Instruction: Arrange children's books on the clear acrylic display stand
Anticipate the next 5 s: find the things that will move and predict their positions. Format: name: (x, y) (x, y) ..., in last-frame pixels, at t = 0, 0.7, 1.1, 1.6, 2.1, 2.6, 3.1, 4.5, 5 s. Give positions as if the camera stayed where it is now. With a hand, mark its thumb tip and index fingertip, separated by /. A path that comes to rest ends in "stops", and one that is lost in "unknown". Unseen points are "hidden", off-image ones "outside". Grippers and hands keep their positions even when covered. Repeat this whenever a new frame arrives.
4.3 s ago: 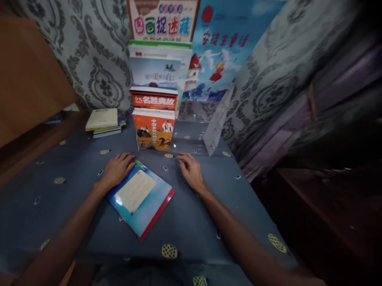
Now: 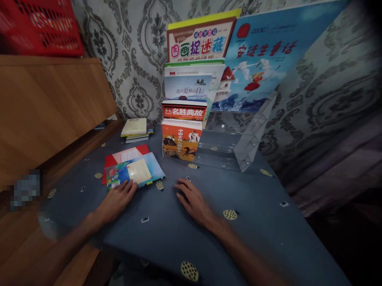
blue picture book with carp cover: (135, 172) (140, 208) (140, 208) (140, 208) (140, 208) (145, 214) (167, 198) (167, 198) (166, 206)
red book with white panel: (126, 161) (126, 161) (129, 149) (99, 128) (114, 158) stops
left hand: (123, 191)/(135, 186) (134, 181)/(135, 171) (120, 154)/(123, 154) (92, 137)/(93, 135) (123, 177)/(124, 177) (136, 185)/(128, 192) (162, 170)/(158, 172) (152, 185)/(152, 171) (150, 190)/(151, 176)
right hand: (178, 194)/(173, 188) (177, 196)/(172, 191) (177, 196)/(172, 191) (177, 196)/(172, 192) (175, 197)/(171, 192) (171, 205)/(167, 197) (153, 210)/(153, 191) (182, 192)/(187, 177) (182, 201)/(187, 183)

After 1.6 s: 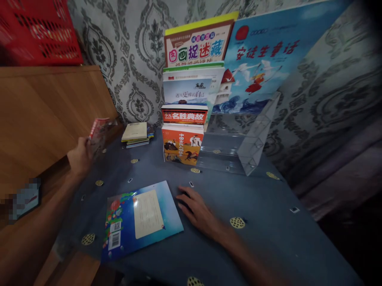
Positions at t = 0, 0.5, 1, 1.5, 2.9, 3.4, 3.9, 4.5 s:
blue picture book with carp cover: (142, 218) (142, 218) (147, 224) (169, 206) (170, 206) (169, 215) (167, 231) (164, 243)
red book with white panel: (98, 136) (114, 165) stops
left hand: (91, 145)/(93, 142) (124, 185)/(124, 184) (138, 193)/(130, 200) (163, 176)/(159, 178) (154, 192)/(153, 177) (152, 198)/(152, 182) (136, 269)/(147, 217) (124, 262)/(138, 235)
right hand: (180, 204)/(175, 199) (178, 205)/(174, 199) (174, 214)/(169, 206) (156, 219)/(155, 199) (185, 199)/(190, 183) (186, 209)/(189, 190) outside/(193, 236) outside/(195, 262)

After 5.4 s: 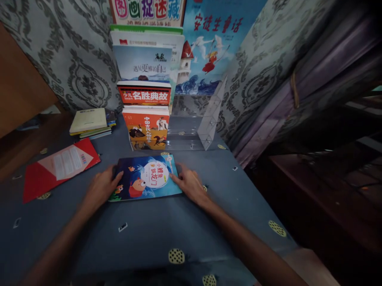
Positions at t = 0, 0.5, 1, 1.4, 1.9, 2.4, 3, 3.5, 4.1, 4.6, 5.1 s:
blue picture book with carp cover: (145, 176) (145, 177) (144, 177) (142, 188) (153, 198) (155, 197) (146, 194) (150, 193) (138, 189) (122, 191) (121, 191)
left hand: (122, 171)/(117, 170) (147, 170)/(150, 160) (133, 166)/(134, 158) (127, 188)/(119, 187) (130, 179)/(134, 169) (132, 180)/(135, 170) (123, 189)/(116, 192) (136, 175)/(140, 167) (121, 182)/(129, 175) (110, 171)/(117, 164) (122, 165)/(123, 159)
right hand: (172, 173)/(174, 164) (151, 170)/(149, 159) (162, 182)/(165, 167) (167, 173)/(168, 162) (135, 180)/(130, 170) (157, 184)/(159, 169) (173, 182)/(166, 173) (146, 191)/(151, 172) (150, 202)/(155, 183) (135, 179)/(135, 167) (133, 166)/(140, 154)

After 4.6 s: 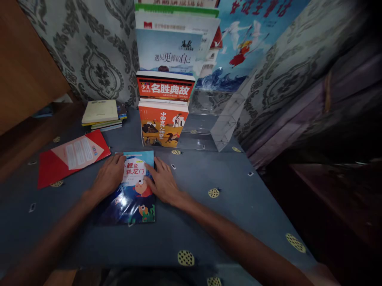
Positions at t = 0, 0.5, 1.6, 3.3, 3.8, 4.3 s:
left hand: (121, 165)/(127, 158) (132, 160)/(133, 154) (123, 164)/(119, 150) (110, 173)/(112, 169) (114, 168)/(115, 166) (118, 172)/(119, 162)
right hand: (145, 176)/(145, 164) (144, 162)/(151, 150) (139, 156)/(134, 152) (139, 203)/(142, 178) (146, 189)/(152, 164) (150, 184)/(152, 164)

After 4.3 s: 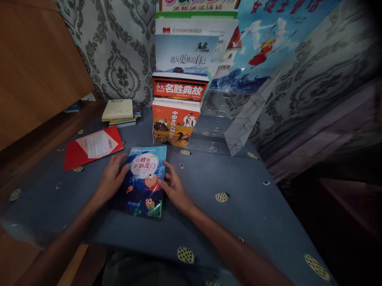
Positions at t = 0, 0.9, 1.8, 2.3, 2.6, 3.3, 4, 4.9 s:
blue picture book with carp cover: (141, 180) (136, 177) (139, 184) (137, 188) (141, 168) (141, 176) (142, 179) (142, 174)
left hand: (129, 164)/(130, 156) (150, 186)/(146, 166) (117, 179)/(125, 170) (113, 178)/(125, 170) (114, 174)/(117, 174) (129, 175)/(129, 174) (145, 164)/(156, 155) (148, 205)/(157, 184)
right hand: (156, 178)/(160, 161) (150, 190)/(147, 164) (150, 187)/(149, 171) (158, 183)/(154, 163) (170, 168)/(150, 173) (152, 185)/(155, 180) (153, 183)/(154, 174) (158, 177)/(155, 170)

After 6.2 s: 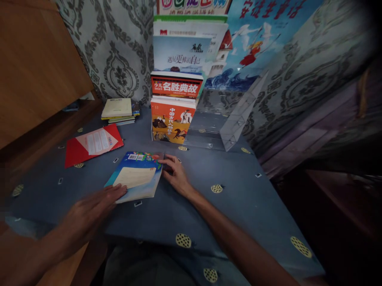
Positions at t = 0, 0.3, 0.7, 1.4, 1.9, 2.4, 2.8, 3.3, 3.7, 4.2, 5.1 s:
blue picture book with carp cover: (136, 175) (126, 173) (132, 158) (138, 169) (137, 171) (138, 173) (136, 173) (136, 171) (142, 170) (150, 175) (145, 172)
left hand: (106, 205)/(124, 189) (83, 185)/(102, 170) (120, 111)/(118, 116) (132, 145)/(135, 146) (131, 145)/(136, 147) (130, 144)/(135, 145) (123, 144)/(125, 144) (129, 144)/(130, 144) (137, 143)/(137, 145) (144, 143)/(145, 147) (135, 152)/(138, 147)
right hand: (161, 171)/(156, 162) (156, 175)/(152, 171) (151, 179)/(152, 181) (148, 183)/(154, 179) (144, 180)/(145, 173) (142, 154)/(143, 146) (146, 153)/(147, 146) (144, 152)/(146, 143) (155, 145)/(160, 139) (165, 143)/(158, 146) (158, 165)/(159, 159)

